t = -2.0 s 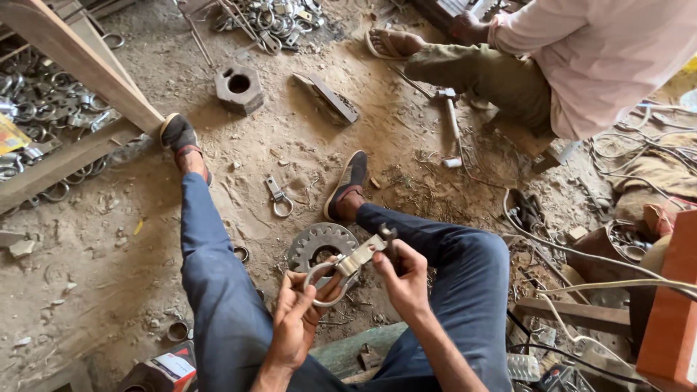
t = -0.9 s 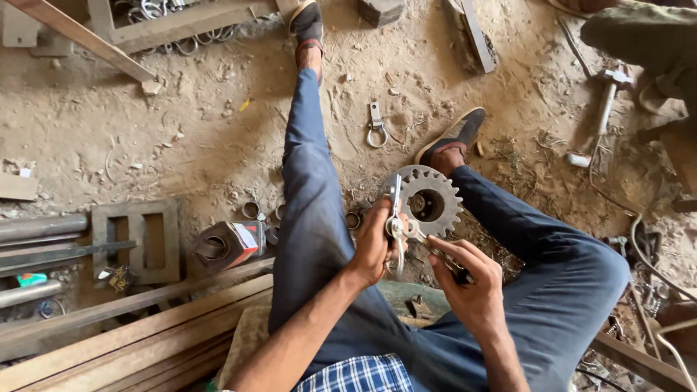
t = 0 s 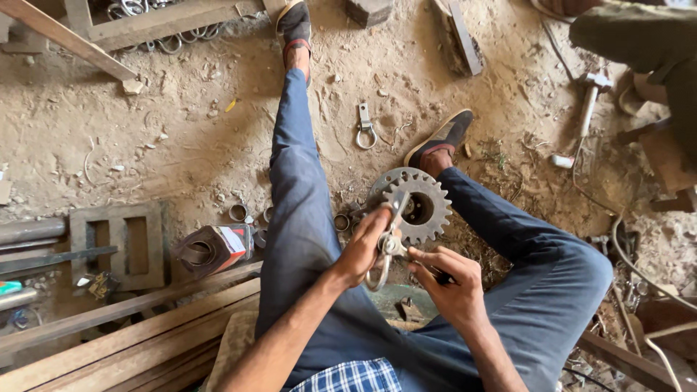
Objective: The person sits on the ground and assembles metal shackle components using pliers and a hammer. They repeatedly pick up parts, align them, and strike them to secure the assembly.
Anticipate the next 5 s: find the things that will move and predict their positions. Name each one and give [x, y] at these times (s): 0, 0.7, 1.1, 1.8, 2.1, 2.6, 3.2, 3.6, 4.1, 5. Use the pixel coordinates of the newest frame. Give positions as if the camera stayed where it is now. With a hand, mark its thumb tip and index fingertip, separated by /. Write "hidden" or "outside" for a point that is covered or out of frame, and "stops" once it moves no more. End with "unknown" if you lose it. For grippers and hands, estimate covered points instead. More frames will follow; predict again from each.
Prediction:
small open-end wrench: [425, 265] [474, 231] [462, 227] [450, 227] [451, 233] [449, 232] [445, 231] stops
U-shaped metal shackle ring: [378, 271] [411, 254] [409, 257] [406, 255] [404, 252] stops
folded metal strap with hole: [396, 220] [404, 202] [413, 209] stops
small steel hex nut: [390, 246] [420, 233] [424, 238] [422, 234] stops
left hand: [386, 211]/[400, 223] [408, 220]/[413, 205] [412, 227]/[413, 207] [411, 226]/[412, 215] stops
right hand: [409, 268]/[411, 250] [449, 232]/[451, 243] [432, 238]/[434, 228] [421, 244]/[424, 231] [420, 245]/[420, 231] [423, 236]/[424, 238] [420, 233]/[418, 236] [419, 234]/[418, 237] [420, 235]/[418, 231] [417, 239]/[415, 239]

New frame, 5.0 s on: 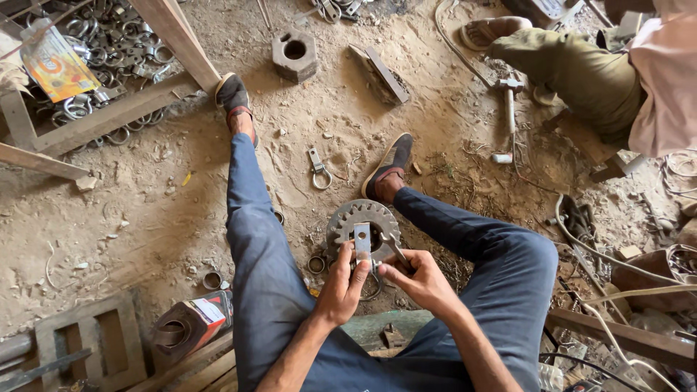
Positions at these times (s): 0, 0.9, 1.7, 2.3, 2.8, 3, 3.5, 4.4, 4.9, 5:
small open-end wrench: [400, 256] [405, 256] [407, 247] [399, 243] [404, 228] [417, 229] [389, 261] [400, 250] [402, 249] [391, 248]
U-shaped metal shackle ring: [366, 283] [367, 283] [358, 279] [361, 268] [362, 267] [362, 273] [358, 281] [380, 278] [380, 267] [380, 273]
folded metal strap with hole: [363, 242] [357, 236] [334, 238] [332, 231] [333, 231] [334, 232] [344, 235] [369, 238] [374, 233] [373, 233]
short steel bolt: hidden [363, 262] [341, 256] [344, 252] [344, 250] [345, 253] [349, 250] [367, 259] stops
small steel hex nut: [377, 266] [378, 262] [391, 247] [385, 247] [390, 232] [389, 225] stops
left hand: [365, 260]/[365, 248] [358, 253]/[363, 241] [325, 242]/[342, 238] [329, 250]/[341, 231] [332, 249]/[342, 227] [331, 252]/[343, 224] [335, 253]/[355, 230] [367, 265]/[368, 227] [375, 267]/[375, 247] [369, 262]/[373, 246]
right hand: [379, 269]/[379, 269] [382, 271]/[379, 257] [390, 260]/[395, 242] [382, 249]/[386, 236] [388, 233]/[390, 221] [396, 237]/[407, 212] [380, 270]/[363, 250] [382, 261]/[388, 242] [391, 254]/[391, 240] [381, 260]/[388, 242]

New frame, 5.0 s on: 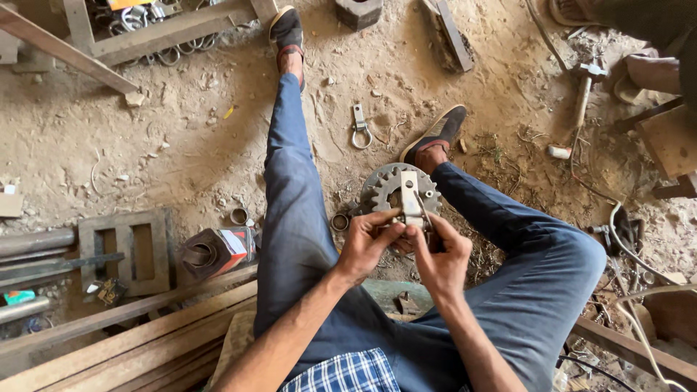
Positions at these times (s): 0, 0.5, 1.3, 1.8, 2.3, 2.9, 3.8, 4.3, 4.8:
small open-end wrench: [426, 218] [426, 221] [430, 224] [428, 223] [431, 224] [429, 221] [426, 222] [426, 226] [439, 224]
left hand: [402, 227]/[408, 212] [399, 222]/[390, 223] [396, 220]/[393, 221] [397, 216]/[391, 221] [399, 214]/[393, 220] [394, 210]/[392, 217] [395, 212]/[391, 219] [395, 218]/[395, 219] [386, 203]/[383, 206]
right hand: [413, 228]/[424, 211] [410, 229]/[413, 212] [412, 231]/[418, 211] [411, 230]/[415, 211] [412, 229]/[415, 211] [413, 227]/[416, 210] [409, 226]/[409, 211] [410, 227]/[410, 212] [419, 222]/[420, 211]

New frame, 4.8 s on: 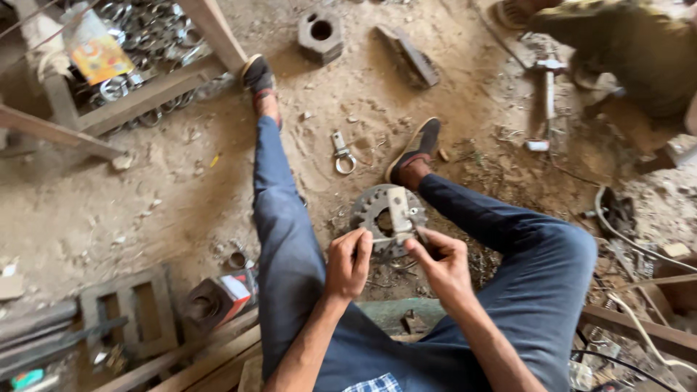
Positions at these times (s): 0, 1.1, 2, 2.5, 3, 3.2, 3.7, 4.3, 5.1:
small open-end wrench: [425, 242] [457, 220] [458, 220] [459, 217] [459, 217] [458, 216] [462, 214] stops
U-shaped metal shackle ring: [401, 252] [429, 237] [429, 237] [430, 235] stops
folded metal strap with hole: [400, 213] [441, 195] [441, 196] [443, 194] [443, 193] [442, 194] [446, 192] stops
short steel bolt: [381, 241] [364, 221] [355, 227] [354, 222] [350, 219] [351, 220] [348, 221] [350, 220] [342, 211]
left hand: [367, 232]/[366, 234] [365, 230]/[354, 225] [357, 227]/[359, 211] [348, 229]/[351, 217] [358, 219]/[349, 216] [360, 221]/[350, 217] [332, 215]/[342, 216] [349, 217]/[350, 223] [342, 213]/[339, 211]
right hand: [405, 243]/[405, 231] [444, 224]/[441, 213] [445, 223]/[443, 212] [447, 223]/[445, 211] [446, 221]/[445, 210] [445, 222]/[444, 211] [448, 220]/[447, 208] stops

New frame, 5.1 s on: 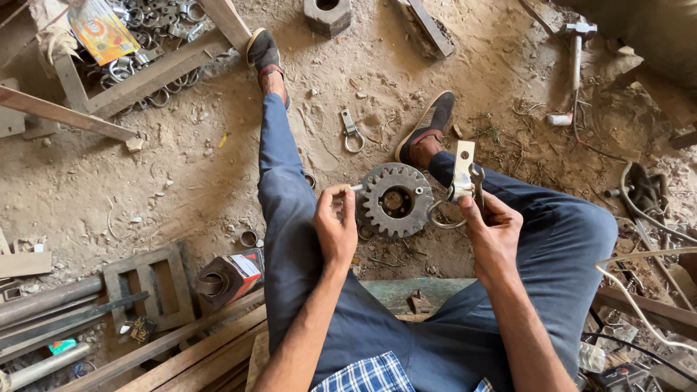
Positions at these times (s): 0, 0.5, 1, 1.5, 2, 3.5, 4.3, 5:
small open-end wrench: [479, 194] [478, 194] [482, 193] [481, 193] [481, 193] [413, 224] [423, 224] [432, 229]
U-shaped metal shackle ring: [446, 212] [446, 213] [450, 214] [449, 213] [449, 212] [391, 234] [399, 236] [403, 236]
folded metal strap with hole: [463, 169] [461, 169] [466, 170] [465, 168] [466, 169] [358, 207] [370, 219] [374, 223]
short steel bolt: [352, 189] [371, 174] [379, 176] stops
left hand: [352, 192]/[349, 189] [373, 174]/[372, 166] [363, 185]/[377, 172] [363, 184]/[375, 173] [365, 185]/[377, 171] [348, 204]/[356, 202] [364, 208]/[372, 185] [397, 256]/[374, 182]
right hand: [464, 199]/[464, 186] [463, 200]/[462, 189] [465, 198]/[465, 187] [467, 198]/[465, 187] [467, 198]/[467, 185] [406, 235]/[404, 226] [413, 230]/[413, 225] [419, 235]/[421, 226]

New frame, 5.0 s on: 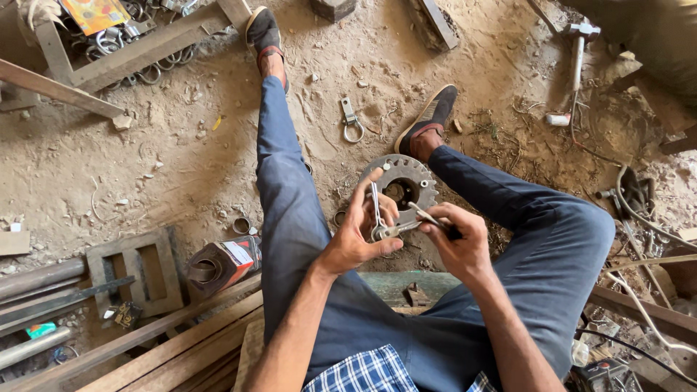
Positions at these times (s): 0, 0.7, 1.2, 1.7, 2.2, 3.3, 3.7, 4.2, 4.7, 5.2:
small open-end wrench: [433, 221] [434, 220] [421, 231] [447, 223] [457, 216] [532, 197] [461, 198] [434, 213] [433, 212] [434, 222]
U-shaped metal shackle ring: [405, 226] [410, 213] [406, 223] [414, 219] [421, 217] [485, 193] [422, 209] [405, 212] [400, 207] [404, 204]
folded metal strap with hole: [377, 212] [374, 203] [375, 207] [383, 224] [383, 210] [344, 197] [376, 219] [364, 214] [359, 209] [374, 214]
left hand: [399, 247]/[378, 170] [378, 206]/[369, 196] [382, 207]/[380, 174] [383, 225]/[392, 192] [397, 221]/[397, 196] [329, 190]/[334, 178] [402, 222]/[397, 214] [388, 212]/[386, 210] [381, 202]/[379, 197] [359, 200]/[369, 190]
right hand: [421, 226]/[423, 217] [419, 230]/[420, 216] [407, 239]/[406, 226] [429, 222]/[428, 213] [437, 216]/[437, 208] [517, 188]/[514, 184] [447, 202]/[441, 195] [424, 210]/[426, 200] [420, 207]/[421, 192] [413, 218]/[411, 196]

